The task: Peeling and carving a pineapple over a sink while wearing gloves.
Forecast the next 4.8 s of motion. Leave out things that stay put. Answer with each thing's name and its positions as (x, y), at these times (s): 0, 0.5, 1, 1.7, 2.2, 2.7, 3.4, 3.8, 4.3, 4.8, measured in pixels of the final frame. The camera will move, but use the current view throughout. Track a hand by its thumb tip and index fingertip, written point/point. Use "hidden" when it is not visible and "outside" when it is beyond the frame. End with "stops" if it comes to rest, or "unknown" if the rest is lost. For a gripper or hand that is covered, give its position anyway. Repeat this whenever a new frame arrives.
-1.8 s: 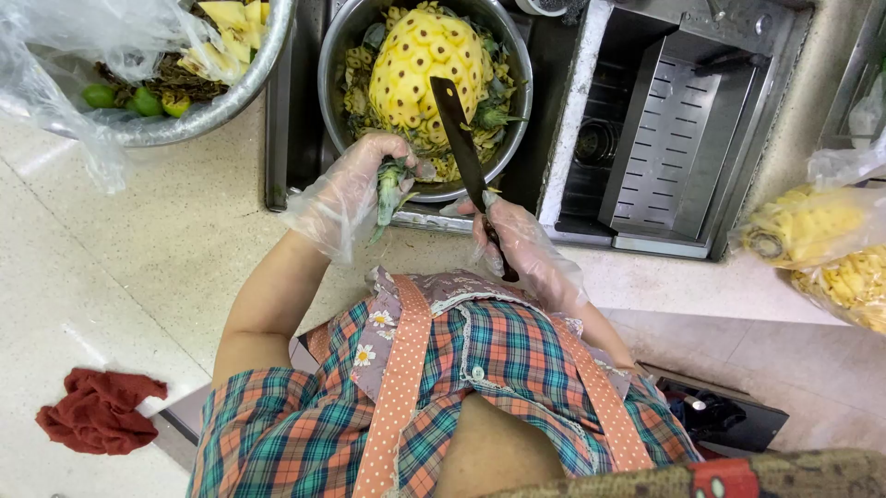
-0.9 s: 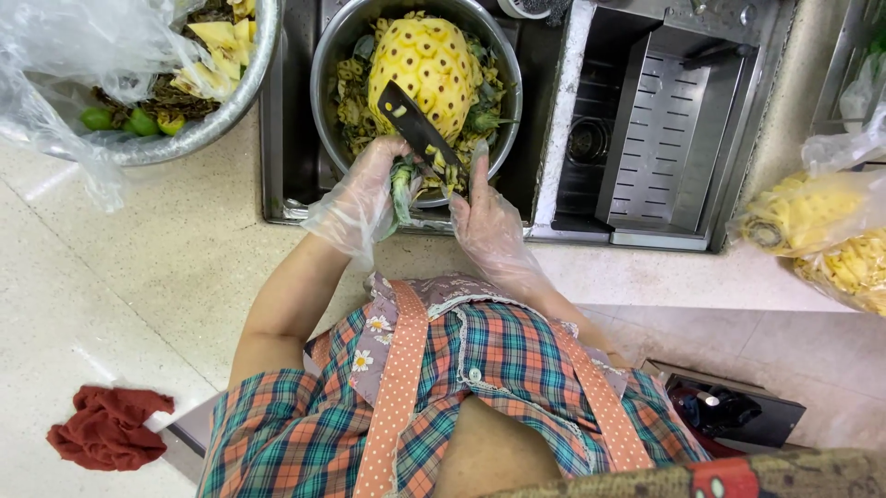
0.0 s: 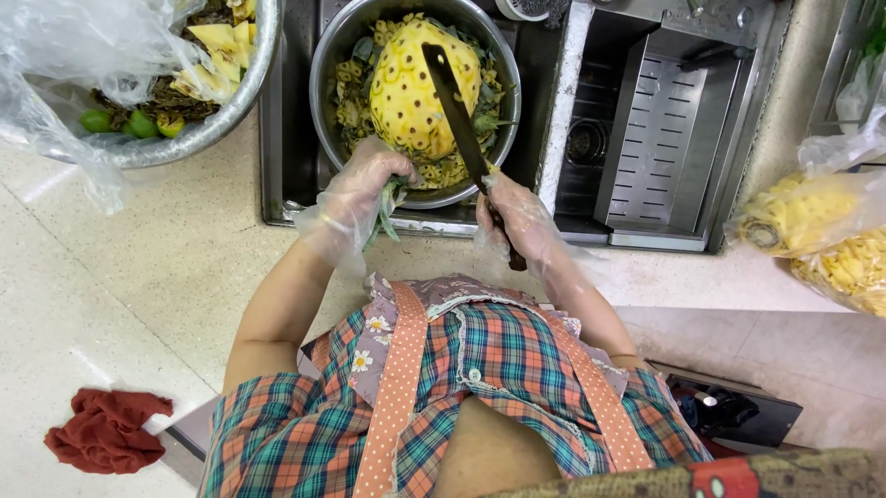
peeled pineapple with leafy crown: (424, 90) (438, 96) (423, 79) (419, 92) (431, 97) (422, 93) (427, 87) (440, 105) (424, 99) (427, 97)
long black knife: (472, 155) (460, 151) (453, 166) (465, 153) (460, 146) (463, 164) (460, 164) (440, 111) (470, 155) (467, 132)
left hand: (405, 169)/(400, 156) (414, 175)/(405, 157) (405, 160)/(399, 149) (406, 174)/(396, 124) (406, 172)/(393, 104) (401, 169)/(380, 104) (409, 162)/(382, 91) (415, 177)/(383, 108) (399, 172)/(352, 100) (405, 163)/(383, 97)
right hand: (490, 174)/(474, 164) (477, 166)/(467, 204) (466, 208)/(494, 158) (480, 179)/(471, 149) (479, 165)/(463, 193) (481, 197)/(477, 168) (475, 209)/(503, 161) (458, 163)/(499, 113) (488, 177)/(463, 180) (482, 155)/(465, 141)

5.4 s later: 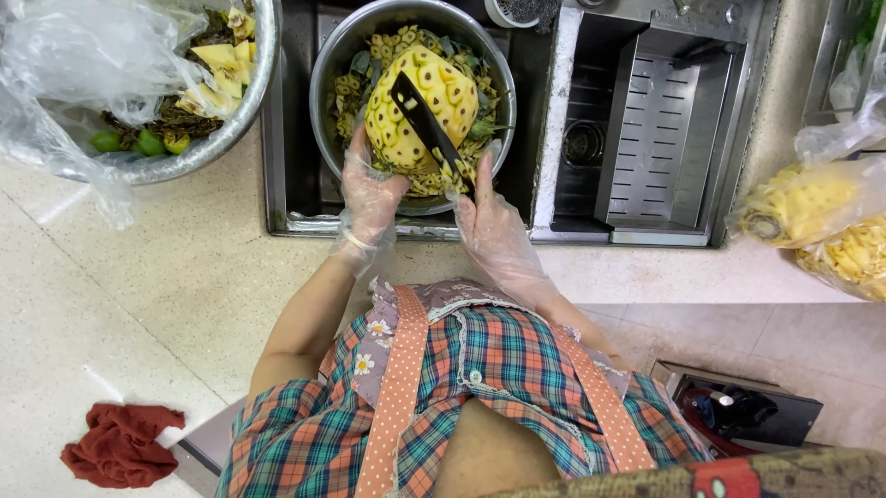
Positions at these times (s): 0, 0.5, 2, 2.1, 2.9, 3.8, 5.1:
peeled pineapple with leafy crown: (421, 111) (410, 109) (415, 100) (414, 104) (428, 119) (430, 93) (427, 96)
long black knife: (451, 159) (465, 158) (452, 153) (451, 159) (436, 70) (470, 186) (470, 177)
left hand: (404, 175)/(372, 115) (391, 174)/(349, 112) (359, 113)/(386, 93) (358, 115)/(388, 98) (435, 165)/(400, 107) (402, 156)/(404, 164) (403, 161)/(402, 164)
right hand: (458, 198)/(492, 151) (484, 186)/(475, 163) (470, 210)/(476, 184) (469, 208)/(488, 160) (465, 158)/(499, 99) (487, 210)/(458, 206) (489, 198)/(468, 200)

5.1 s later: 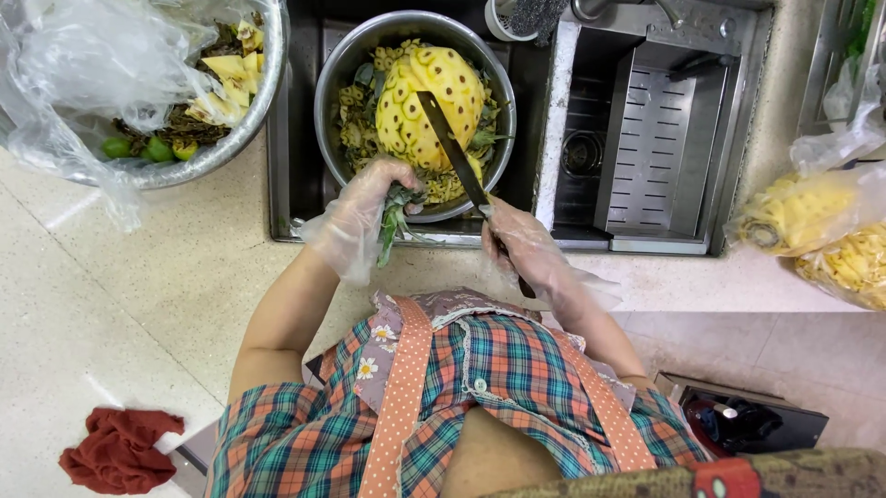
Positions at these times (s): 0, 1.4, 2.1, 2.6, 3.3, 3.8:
peeled pineapple with leafy crown: (429, 108) (451, 114) (434, 104) (423, 113) (431, 113) (411, 97)
long black knife: (472, 187) (464, 184) (424, 117) (486, 163) (468, 160) (446, 170)
left hand: (406, 171)/(405, 174) (422, 178)/(431, 146) (409, 178)/(410, 153) (407, 184)/(387, 118) (413, 187)/(392, 118) (402, 174)/(372, 106)
right hand: (490, 207)/(470, 209) (477, 231)/(505, 183) (442, 177)/(469, 120) (498, 191)/(495, 163) (485, 185)/(467, 167) (458, 210)/(488, 159)

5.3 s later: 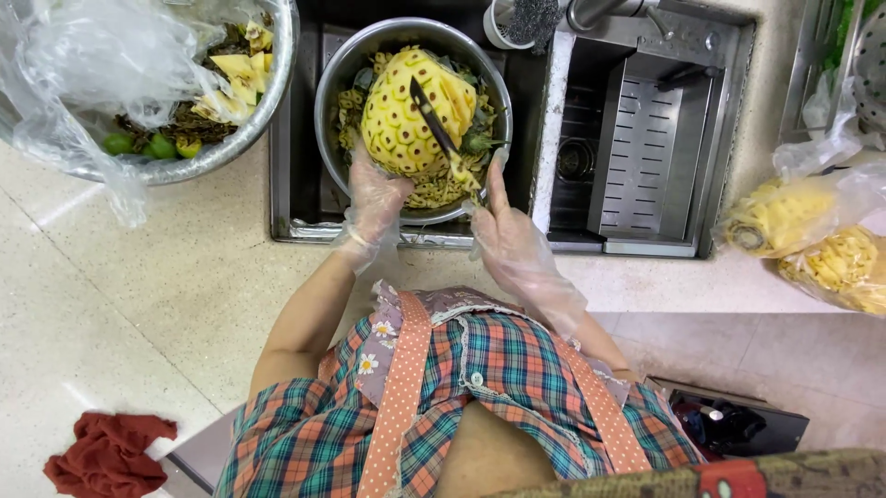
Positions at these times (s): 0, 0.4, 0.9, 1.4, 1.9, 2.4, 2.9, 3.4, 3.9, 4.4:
peeled pineapple with leafy crown: (417, 112) (417, 114) (415, 118) (413, 121) (417, 120) (426, 130) (433, 106) (455, 125) (436, 106) (428, 99)
long black knife: (455, 159) (449, 148) (482, 168) (493, 188) (477, 157) (467, 102) (482, 191) (474, 189) (457, 192) (427, 140)
left hand: (416, 176)/(393, 122) (416, 177)/(390, 127) (400, 179)/(358, 116) (399, 176)/(362, 115) (403, 174)/(365, 113) (404, 177)/(371, 121) (405, 167)/(414, 174) (428, 184)/(436, 190) (416, 168)/(427, 175) (412, 163)/(420, 164)
right hand: (473, 205)/(505, 156) (458, 197)/(497, 146) (499, 191)/(486, 168) (514, 212)/(486, 208) (496, 213)/(514, 163) (483, 164)/(497, 117) (497, 228)/(487, 191) (489, 220)/(473, 193) (472, 238)/(497, 191) (447, 191)/(473, 141)

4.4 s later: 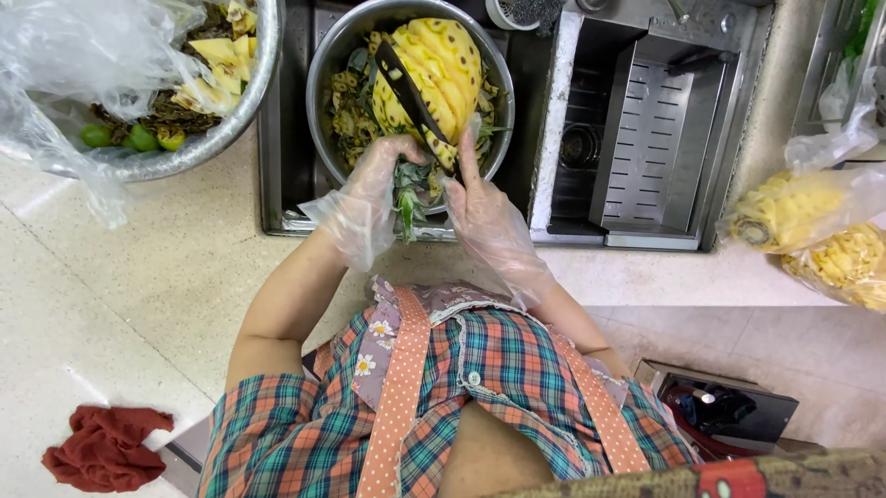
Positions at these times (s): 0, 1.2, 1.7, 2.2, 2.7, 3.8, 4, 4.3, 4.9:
peeled pineapple with leafy crown: (428, 83) (447, 103) (450, 92) (435, 86) (419, 90) (422, 92) (437, 108) (424, 107) (424, 111)
long black knife: (426, 127) (475, 167) (470, 175) (432, 121) (477, 167) (457, 170) (437, 106) (482, 164) (502, 171)
left hand: (411, 152)/(418, 152) (421, 186)/(404, 119) (426, 170)/(411, 115) (417, 167)/(395, 117) (403, 174)/(365, 91) (407, 173)/(369, 92) (417, 182)/(383, 106) (406, 189)/(359, 98) (407, 170)/(362, 102)
right hand: (447, 182)/(475, 129) (489, 194)/(481, 164) (484, 228)/(517, 177) (453, 177)/(493, 118) (494, 199)/(485, 168) (475, 222)/(510, 166) (464, 175)/(508, 118) (495, 193)/(488, 158) (532, 195)/(507, 196)

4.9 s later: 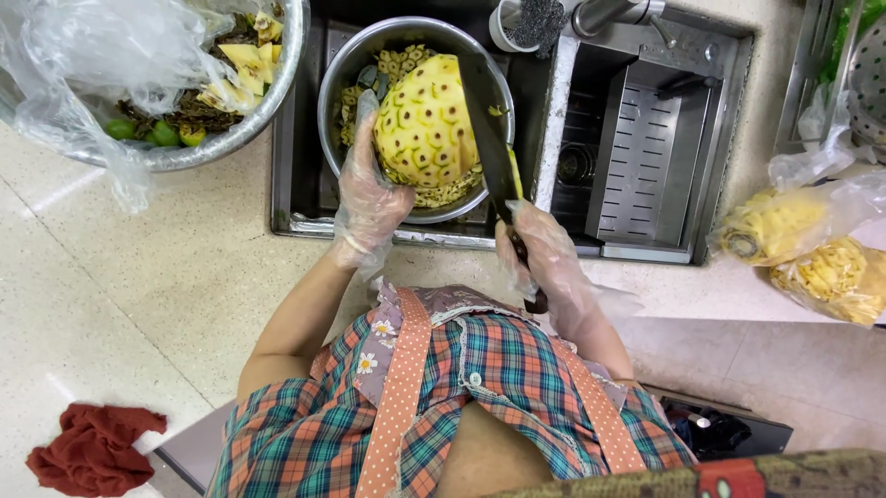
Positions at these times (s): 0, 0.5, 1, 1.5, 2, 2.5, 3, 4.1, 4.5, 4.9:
peeled pineapple with leafy crown: (428, 120) (443, 128) (461, 136) (448, 137) (433, 127) (425, 111) (427, 124) (435, 120) (439, 106) (459, 124)
long black knife: (500, 180) (453, 96) (487, 88) (533, 133) (490, 169) (466, 168) (497, 173) (511, 134) (477, 188) (474, 170)
left hand: (409, 176)/(371, 109) (410, 189)/(381, 123) (426, 195)/(389, 123) (445, 190)/(414, 123) (419, 180)/(384, 114) (422, 166)/(376, 102) (418, 174)/(370, 114) (421, 182)/(376, 104) (410, 164)/(423, 168) (427, 177)/(438, 187)
right hand: (528, 202)/(504, 203) (476, 168)/(520, 119) (497, 148)/(471, 141) (534, 143)/(512, 136) (508, 196)/(478, 191) (484, 226)/(517, 175) (515, 197)/(496, 172) (521, 159)/(523, 121) (495, 225)/(482, 187) (486, 199)/(482, 163)

